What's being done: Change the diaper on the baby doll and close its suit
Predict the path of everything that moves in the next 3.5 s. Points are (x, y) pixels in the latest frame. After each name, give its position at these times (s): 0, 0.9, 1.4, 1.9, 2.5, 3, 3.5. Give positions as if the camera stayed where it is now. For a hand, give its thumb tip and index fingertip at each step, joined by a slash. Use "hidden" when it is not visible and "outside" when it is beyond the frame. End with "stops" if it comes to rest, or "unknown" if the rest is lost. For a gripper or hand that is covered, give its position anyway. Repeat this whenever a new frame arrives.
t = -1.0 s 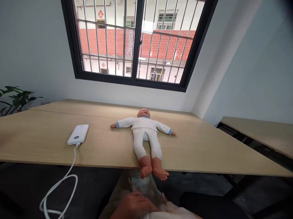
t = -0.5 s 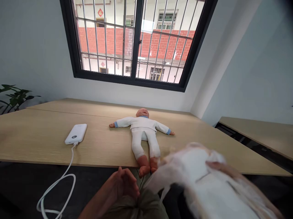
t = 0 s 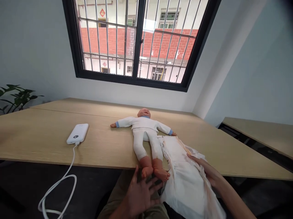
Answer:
baby doll in a white suit: (145, 128) (147, 126) (147, 122) (145, 128) (144, 129) (143, 128) (144, 126)
white disposable diaper: (188, 176) (201, 185) (143, 149) (142, 150) (141, 151) (138, 148) (144, 137)
left hand: (139, 167)/(155, 171) (145, 120)/(153, 129) (150, 95)/(161, 102) (137, 156)/(149, 160) (123, 165)/(129, 170) (119, 161)/(127, 163) (135, 142)/(132, 131)
right hand: (186, 156)/(183, 157) (197, 164)/(201, 164) (150, 135)/(148, 136) unknown

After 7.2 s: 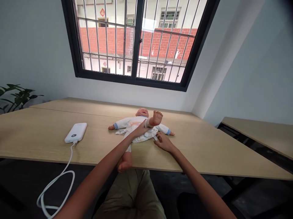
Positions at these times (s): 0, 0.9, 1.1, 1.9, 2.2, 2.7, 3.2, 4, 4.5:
left hand: (152, 127)/(153, 121) (151, 131)/(153, 125) (152, 141)/(156, 134) (152, 146)/(157, 136) (153, 144)/(155, 133) (155, 142)/(157, 139) (137, 129)/(142, 128) (124, 130)/(121, 131) unknown
right hand: (156, 140)/(155, 138) (158, 125)/(158, 124) (154, 121)/(153, 123) (151, 121)/(151, 123) (158, 121)/(157, 123) (148, 126)/(148, 127) (148, 124)/(151, 122) (147, 125)/(144, 125) (130, 127)/(127, 123)

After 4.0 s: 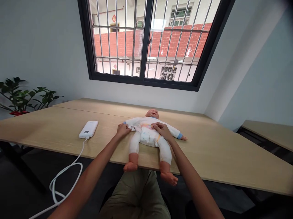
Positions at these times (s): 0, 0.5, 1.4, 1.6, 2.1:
right hand: (154, 125)/(151, 125) (137, 126)/(135, 122) (140, 124)/(139, 123) (147, 120)/(145, 117) (146, 130)/(146, 125)

